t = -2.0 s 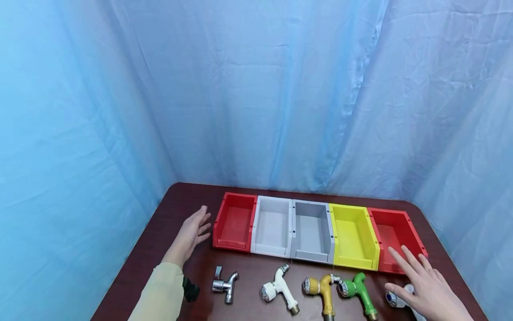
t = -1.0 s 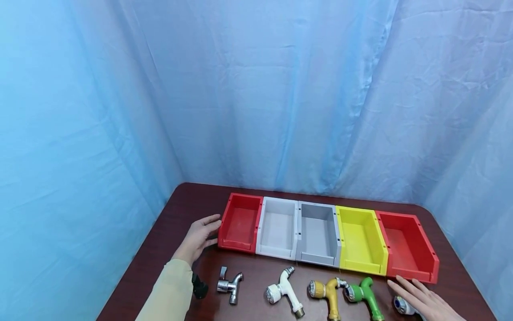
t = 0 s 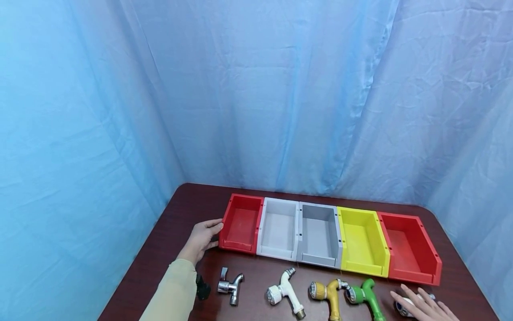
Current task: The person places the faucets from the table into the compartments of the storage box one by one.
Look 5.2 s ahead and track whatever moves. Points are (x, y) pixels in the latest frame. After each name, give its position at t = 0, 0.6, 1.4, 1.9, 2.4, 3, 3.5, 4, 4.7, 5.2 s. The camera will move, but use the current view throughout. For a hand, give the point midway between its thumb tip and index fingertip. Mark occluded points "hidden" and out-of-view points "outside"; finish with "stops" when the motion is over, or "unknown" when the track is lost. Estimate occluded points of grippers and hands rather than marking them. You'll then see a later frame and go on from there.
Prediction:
white faucet: (414, 308) (414, 308) (414, 308) (414, 308) (417, 304) (419, 304) (418, 303) (416, 303) (410, 296) (412, 286)
right hand: (389, 311) (395, 310) (398, 309) (400, 310) (404, 309) (402, 311) (402, 310) (397, 312) (397, 312) (399, 303)

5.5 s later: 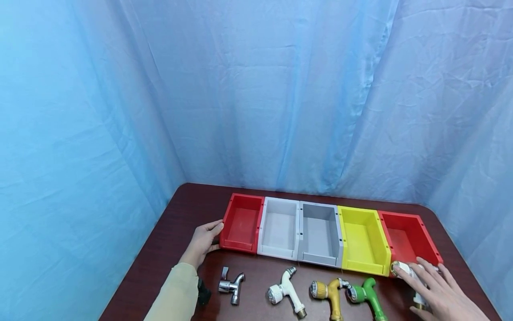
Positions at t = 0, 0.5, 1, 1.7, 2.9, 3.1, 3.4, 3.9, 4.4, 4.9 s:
white faucet: (414, 279) (417, 270) (419, 265) (416, 253) (413, 244) (413, 243) (412, 244) (407, 250) stops
right hand: (401, 293) (407, 286) (407, 279) (405, 261) (403, 253) (403, 253) (401, 253) (402, 254) (405, 256) (402, 259)

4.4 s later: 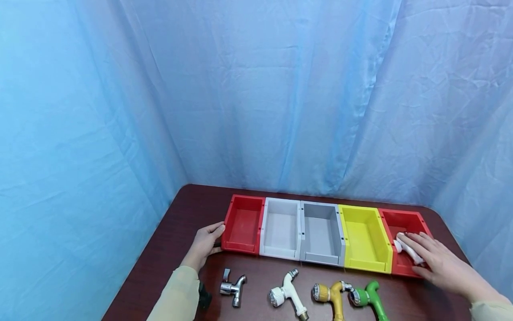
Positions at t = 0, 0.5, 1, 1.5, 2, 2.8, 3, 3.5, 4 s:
right hand: (405, 254) (403, 257) (397, 262) (385, 275) (375, 289) (366, 310) stops

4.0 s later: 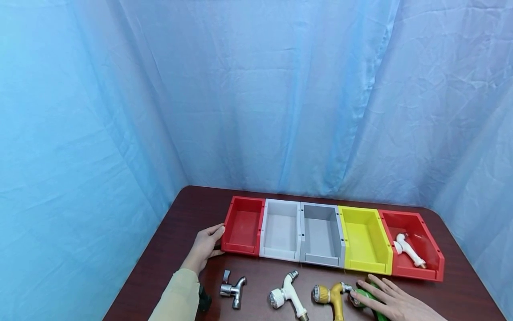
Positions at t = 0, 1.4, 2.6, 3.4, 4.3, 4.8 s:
green faucet: (370, 298) (370, 299) (375, 281) (380, 269) (377, 254) (372, 246)
right hand: (363, 313) (360, 314) (366, 294) (368, 283) (366, 265) (362, 259)

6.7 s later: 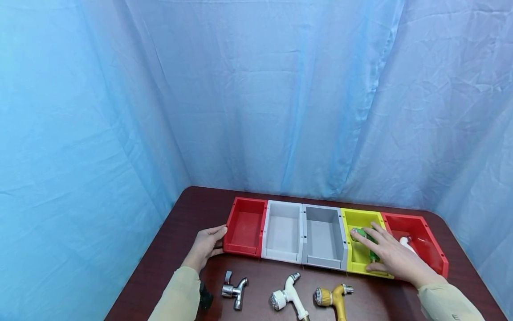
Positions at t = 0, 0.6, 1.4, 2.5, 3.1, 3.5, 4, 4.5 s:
right hand: (359, 252) (359, 253) (359, 253) (354, 263) (347, 281) (341, 293) (334, 304) (332, 312)

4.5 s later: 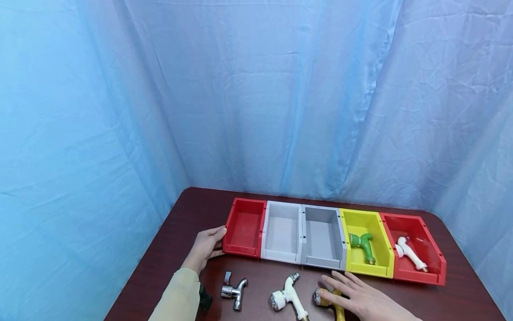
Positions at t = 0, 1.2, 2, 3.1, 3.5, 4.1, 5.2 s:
yellow faucet: (334, 300) (333, 300) (335, 286) (334, 262) (332, 252) (333, 242) (329, 236)
right hand: (331, 311) (327, 312) (331, 299) (330, 275) (329, 266) (328, 255) (321, 246)

